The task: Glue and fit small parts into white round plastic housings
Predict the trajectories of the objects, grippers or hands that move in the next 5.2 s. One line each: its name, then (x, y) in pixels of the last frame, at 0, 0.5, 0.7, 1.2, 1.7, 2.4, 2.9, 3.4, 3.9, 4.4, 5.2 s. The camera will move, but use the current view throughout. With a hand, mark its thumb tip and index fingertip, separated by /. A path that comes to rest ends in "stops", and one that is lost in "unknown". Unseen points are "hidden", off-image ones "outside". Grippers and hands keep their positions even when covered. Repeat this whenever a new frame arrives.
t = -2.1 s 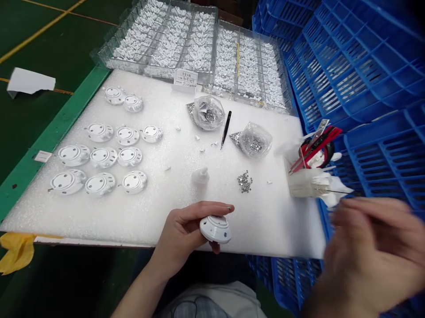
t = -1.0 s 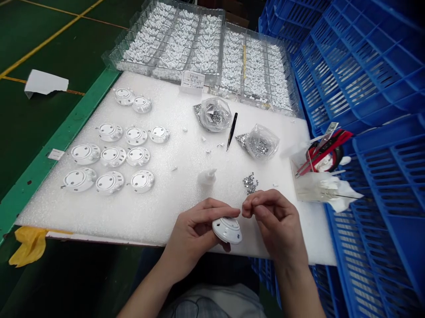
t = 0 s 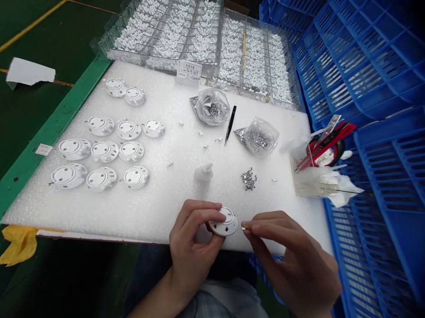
white round plastic housing: (224, 222) (224, 223) (224, 223) (226, 224) (226, 225) (227, 226) (228, 229) (228, 229) (228, 228) (227, 228) (229, 234)
left hand: (223, 217)/(226, 223) (222, 216)/(228, 223) (223, 218)/(228, 224) (227, 226)/(234, 227) (226, 226)/(232, 228) (227, 226)/(233, 229) (228, 230)/(232, 232) (228, 230)/(233, 230) (227, 231)/(232, 231) (228, 230)/(232, 231) (233, 236)/(226, 230)
right hand: (249, 234)/(247, 232) (248, 229)/(239, 232) (246, 230)/(236, 232) (248, 227)/(237, 231) (245, 227)/(240, 230) (245, 225)/(242, 229) (244, 228)/(240, 234) (244, 227)/(239, 233) (240, 227)/(239, 231) (240, 229)/(239, 234) (234, 240)/(238, 213)

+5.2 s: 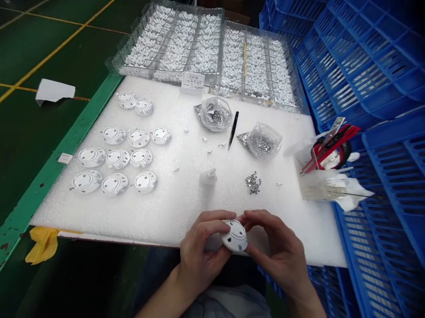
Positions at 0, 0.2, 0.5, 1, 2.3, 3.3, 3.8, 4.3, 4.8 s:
white round plastic housing: (234, 236) (235, 235) (237, 233) (241, 235) (210, 216) (208, 215) (209, 217) (212, 216) (198, 212)
left hand: (238, 238)/(231, 232) (238, 236)/(229, 233) (236, 233)/(231, 233) (240, 236)/(241, 230) (205, 213)/(211, 212) (206, 214)/(208, 209) (202, 214)/(203, 210) (204, 216)/(211, 212) (194, 212)/(202, 211)
right hand: (240, 242)/(243, 215) (242, 241)/(250, 214) (241, 233)/(245, 214) (248, 233)/(251, 223) (221, 215)/(216, 210) (219, 212)/(213, 207) (216, 212)/(210, 207) (218, 211)/(214, 209) (237, 214)/(230, 195)

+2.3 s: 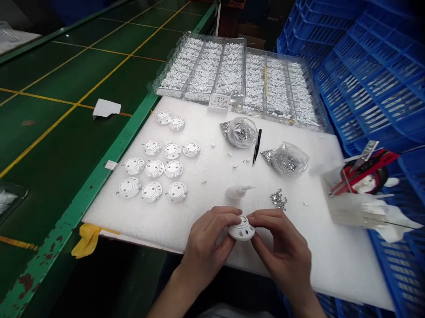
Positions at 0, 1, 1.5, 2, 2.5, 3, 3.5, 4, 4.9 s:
white round plastic housing: (241, 229) (239, 228) (240, 230) (243, 229) (231, 224) (232, 231) (234, 233) (234, 232) (236, 230)
left hand: (237, 226)/(244, 225) (236, 226)/(241, 221) (233, 226)/(236, 222) (234, 228)/(244, 225) (225, 223)/(235, 223) (219, 227)/(234, 227) (219, 229)/(235, 230) (220, 229)/(236, 229) (223, 224)/(238, 225)
right hand: (250, 228)/(247, 223) (248, 225)/(244, 220) (245, 225)/(241, 220) (247, 225)/(245, 222) (271, 230)/(265, 210) (220, 89)/(220, 88) (212, 100)/(217, 97) (214, 97)/(219, 96) (288, 70)/(285, 54)

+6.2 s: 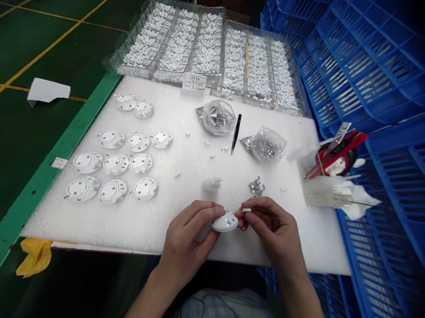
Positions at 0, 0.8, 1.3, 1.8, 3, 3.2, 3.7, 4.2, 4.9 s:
small white plastic part: (247, 210) (247, 215) (252, 219) (251, 216) (239, 223) stops
right hand: (243, 213)/(244, 206) (242, 216)/(242, 212) (249, 214)/(247, 217) (248, 217)/(245, 214) (235, 226)/(235, 223) (234, 227)/(234, 222) (236, 223)/(231, 215) (237, 224)/(235, 220) (237, 223)/(233, 222)

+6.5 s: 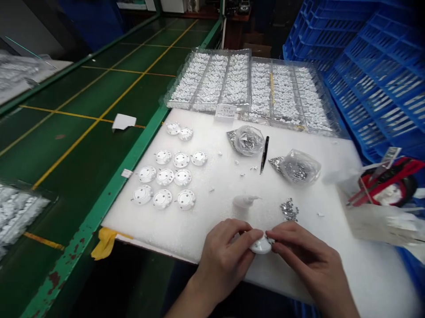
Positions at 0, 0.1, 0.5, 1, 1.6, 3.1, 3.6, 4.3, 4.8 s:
white round plastic housing: (260, 244) (260, 245) (260, 244) (259, 241) (261, 244) (268, 253) (277, 256) (277, 260) (278, 266)
small white plastic part: (270, 240) (271, 240) (269, 240) (270, 240) (272, 240) (276, 245) (281, 243) (280, 250) (283, 258)
left hand: (251, 237)/(264, 234) (251, 237)/(263, 235) (251, 237)/(263, 235) (251, 236)/(261, 236) (253, 239)/(264, 240) (267, 255)/(279, 245) (282, 270)/(283, 241) (284, 283)/(285, 250) (285, 291)/(289, 258)
right hand: (269, 242)/(263, 234) (269, 242)/(265, 237) (269, 242)/(262, 232) (270, 239)/(262, 230) (271, 242)/(270, 234) (277, 253)/(279, 249) (284, 250)/(286, 242) (281, 258)/(288, 250) (287, 267)/(287, 260)

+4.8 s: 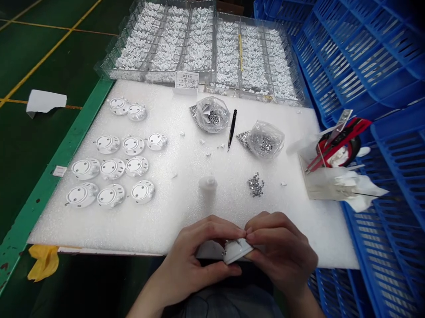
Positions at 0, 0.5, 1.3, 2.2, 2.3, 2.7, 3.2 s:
left hand: (243, 274)/(247, 240) (242, 274)/(249, 242) (243, 276)/(246, 240) (242, 262)/(244, 237) (242, 264)/(245, 240) (242, 271)/(249, 246) (244, 277)/(250, 245)

